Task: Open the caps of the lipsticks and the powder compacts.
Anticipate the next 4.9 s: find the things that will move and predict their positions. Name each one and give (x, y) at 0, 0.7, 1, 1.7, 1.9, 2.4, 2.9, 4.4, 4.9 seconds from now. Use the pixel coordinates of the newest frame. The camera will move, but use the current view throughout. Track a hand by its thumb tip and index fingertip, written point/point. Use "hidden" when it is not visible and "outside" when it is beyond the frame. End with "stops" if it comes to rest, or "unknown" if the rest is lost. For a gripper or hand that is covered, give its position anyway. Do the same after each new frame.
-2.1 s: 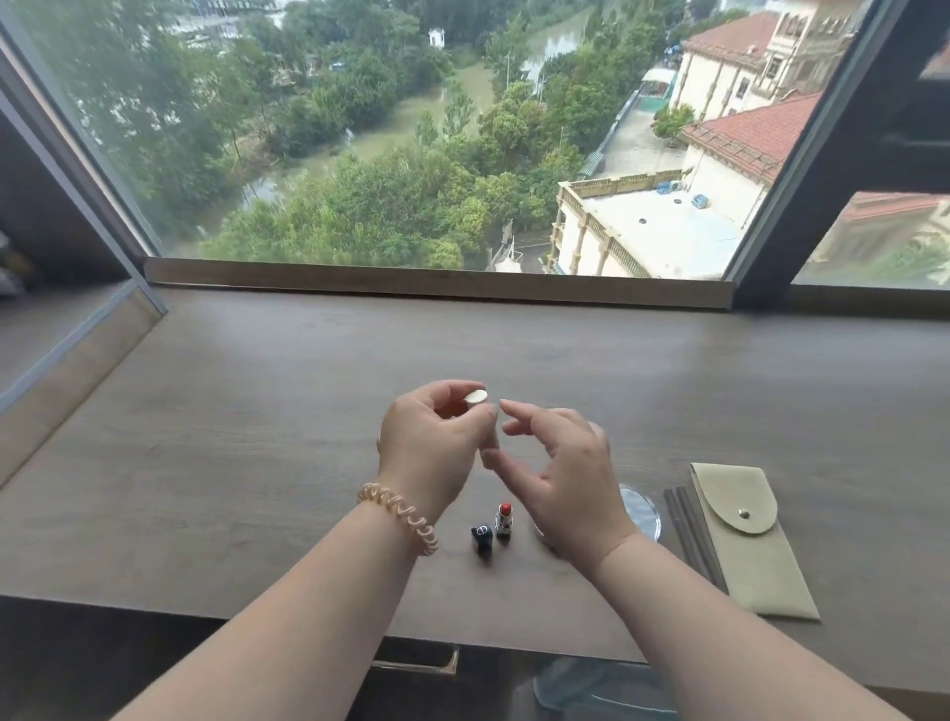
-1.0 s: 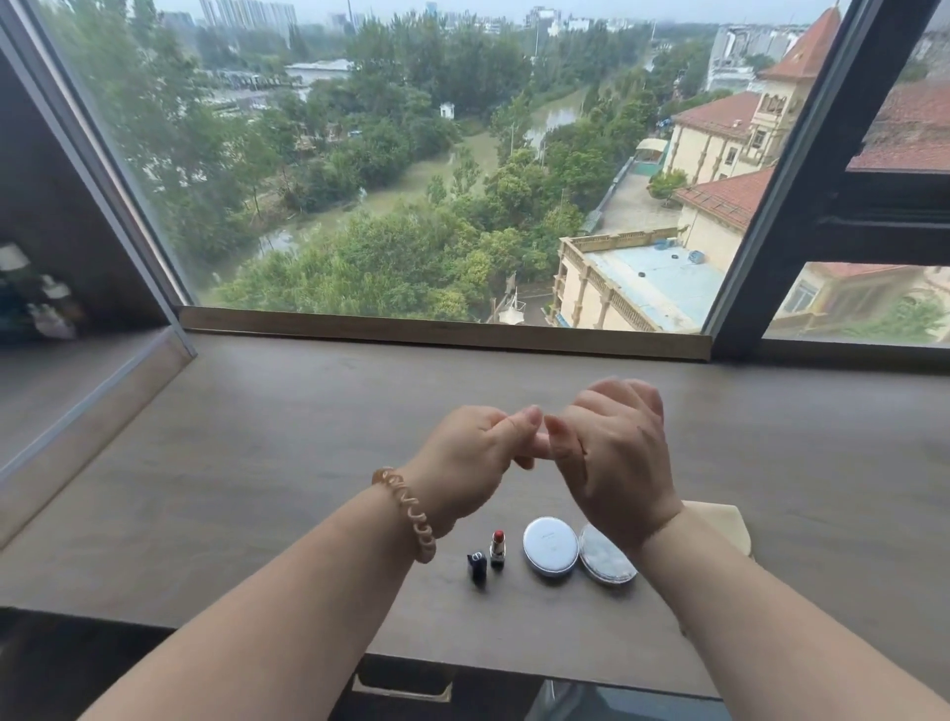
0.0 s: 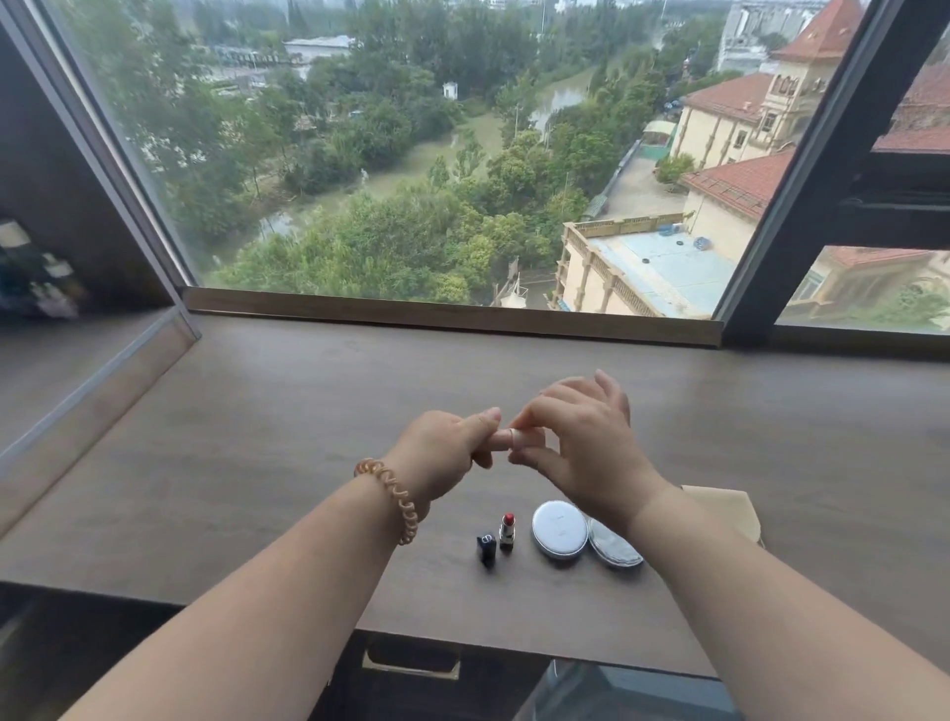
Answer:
pink lip gloss tube: (497, 440) (457, 474) (461, 475) (480, 500) (480, 502) (485, 508) stops
lip gloss cap with applicator: (527, 439) (536, 473) (518, 483) (505, 506) stops
matte silver powder compact: (560, 529) (560, 529) (560, 529) (560, 529) (560, 529) (557, 529) (604, 418) (672, 430) (663, 460)
left hand: (495, 404)/(501, 452) (455, 482)/(464, 469) (471, 485)/(463, 472) (485, 509)/(484, 504) (486, 504)/(484, 490) (496, 475)/(484, 429) (621, 437)/(586, 403) (660, 448)/(667, 429) (643, 493)/(634, 451)
right hand: (512, 448)/(522, 434) (526, 485)/(534, 480) (511, 491)/(517, 484) (505, 515)/(496, 496) (531, 512)/(509, 475) (559, 554)/(544, 501) (607, 450)/(595, 421) (698, 386)/(663, 375) (681, 390)/(660, 406)

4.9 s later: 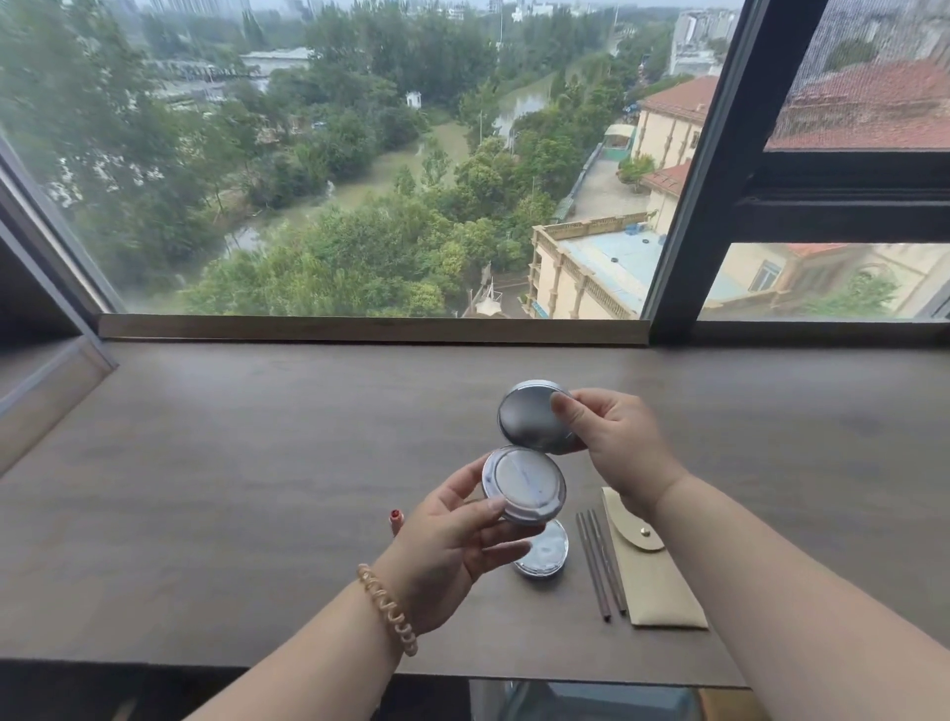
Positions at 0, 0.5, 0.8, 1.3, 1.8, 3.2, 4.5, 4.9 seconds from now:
matte silver powder compact: (527, 470) (477, 570) (476, 551) (474, 543) stops
clear-lidded compact with black puff: (540, 550) (540, 550) (540, 550) (530, 542) (557, 528) (524, 564) (552, 548) (563, 560)
left hand: (513, 504)/(515, 460) (469, 604)/(476, 569) (471, 586)/(477, 550) (462, 582)/(445, 577) (570, 557)/(525, 509) (532, 574)/(532, 576) (544, 584)/(527, 591) (531, 583)/(515, 586)
right hand: (551, 396)/(539, 413) (541, 515)/(547, 504) (538, 567)/(545, 523) (527, 568)/(530, 500) (554, 519)/(542, 513) (538, 540)/(539, 519) (538, 486)/(556, 512) (601, 515)/(613, 529)

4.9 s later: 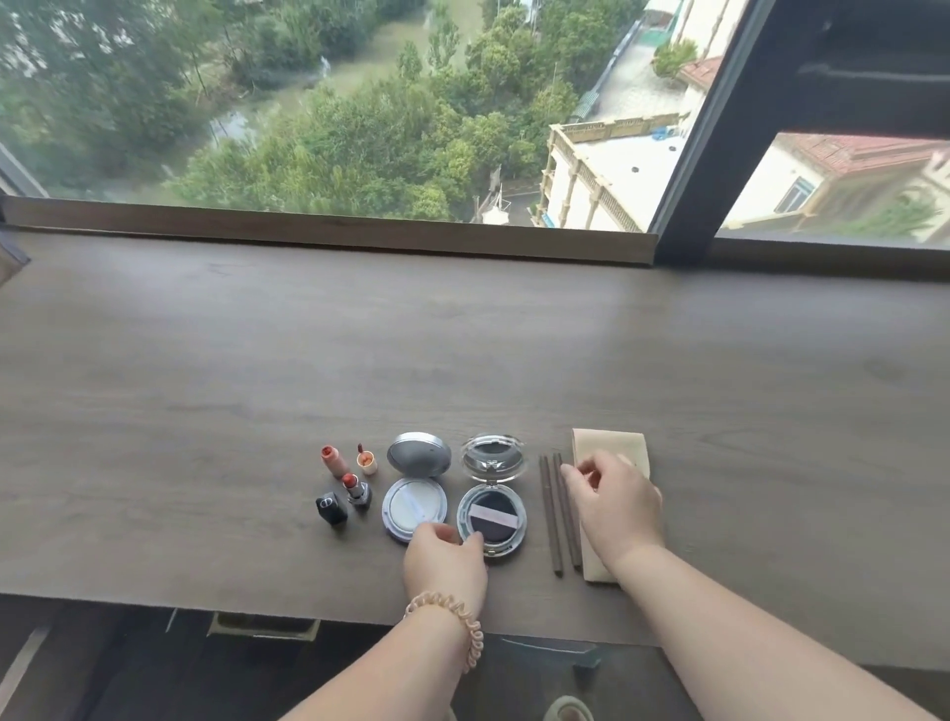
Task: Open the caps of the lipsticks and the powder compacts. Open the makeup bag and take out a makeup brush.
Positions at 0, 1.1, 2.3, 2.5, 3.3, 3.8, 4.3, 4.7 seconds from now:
brown makeup pencil: (551, 514) (624, 427) (843, 431) (625, 483) (555, 494) (554, 522) stops
brown makeup pencil: (567, 513) (567, 513) (567, 513) (567, 513) (567, 513) (567, 513) (582, 487) (661, 419)
brown pencil cap: hidden hidden (521, 462) (519, 473) (534, 504) (538, 508) (541, 529) (541, 529)
left hand: (480, 531)/(460, 534) (577, 447)/(566, 401) (509, 442)/(519, 470) (506, 482)/(515, 481) (558, 501)/(523, 517) (541, 509)/(523, 525) (530, 502)/(524, 493) (609, 440)/(609, 424)
right hand: (567, 464)/(578, 480) (637, 403)/(638, 404) (814, 420)/(809, 411) (600, 511)/(597, 460) (545, 604)/(558, 530) (569, 520)/(584, 519) (604, 490)/(606, 501) (674, 405)/(678, 400)

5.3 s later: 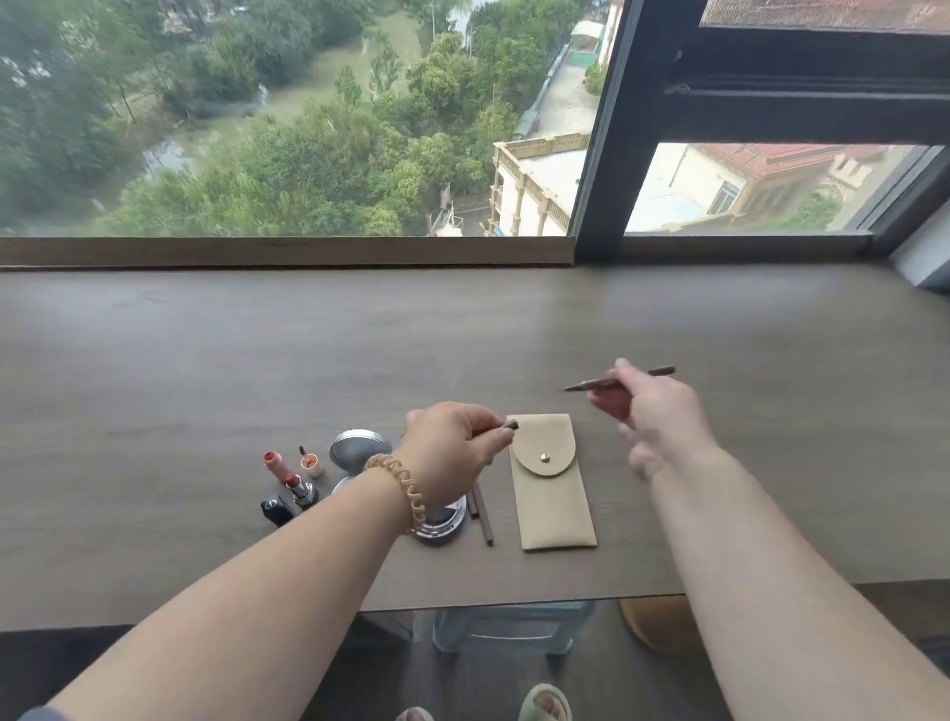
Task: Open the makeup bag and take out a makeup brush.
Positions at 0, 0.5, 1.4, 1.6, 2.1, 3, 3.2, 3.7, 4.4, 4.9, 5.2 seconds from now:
brown makeup pencil: (620, 379) (524, 466) (525, 474) stops
brown pencil cap: (509, 425) hidden hidden (503, 508) hidden hidden hidden hidden hidden hidden hidden
beige makeup pouch: (551, 482) (551, 482) (551, 482) (551, 482) (554, 482) (584, 450) (594, 449) (609, 487) (617, 523) (631, 538) (617, 521)
left hand: (505, 429)/(502, 452) (460, 478)/(468, 490) (496, 477)/(481, 475) (495, 479)/(487, 475) (528, 480)/(521, 476) (582, 439)/(591, 427) (590, 444)/(604, 426) (629, 480)/(635, 463) (635, 499)/(644, 478) (659, 542)/(644, 479) (644, 523)/(625, 460)
right hand: (625, 360)/(622, 373) (511, 515)/(512, 466) (533, 551)/(553, 498) (554, 509)/(572, 460) (539, 472)/(545, 421) (587, 416)/(586, 424) (596, 420)/(585, 412) (646, 353)/(653, 327) (609, 437)/(655, 448) (608, 382)/(664, 396) (618, 387)/(628, 398)

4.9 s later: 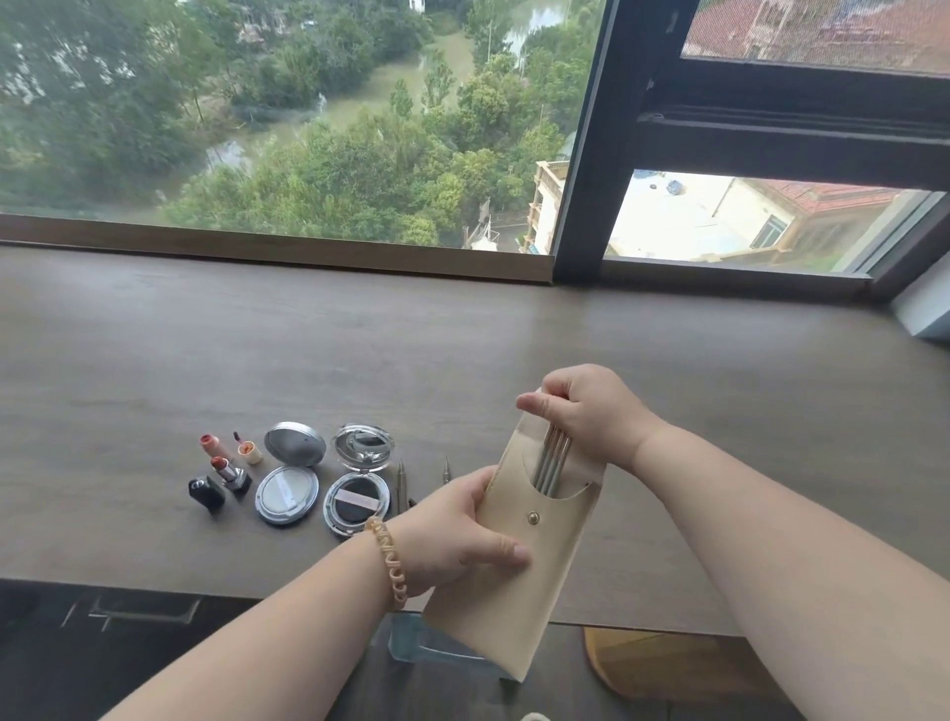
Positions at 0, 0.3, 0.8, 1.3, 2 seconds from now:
beige makeup pouch: (515, 553) (505, 534) (520, 518) (523, 522) (499, 509)
bunch of makeup brushes: (552, 458) (533, 434) (546, 424) (533, 448) (505, 449)
left hand: (531, 560)/(538, 496) (522, 539)/(524, 475) (530, 526)/(531, 462) (522, 563)/(516, 531) (496, 537)/(461, 530)
right hand: (515, 395)/(568, 415) (524, 401)/(535, 413) (531, 426)/(531, 428) (536, 456)/(538, 466) (518, 517)/(529, 488)

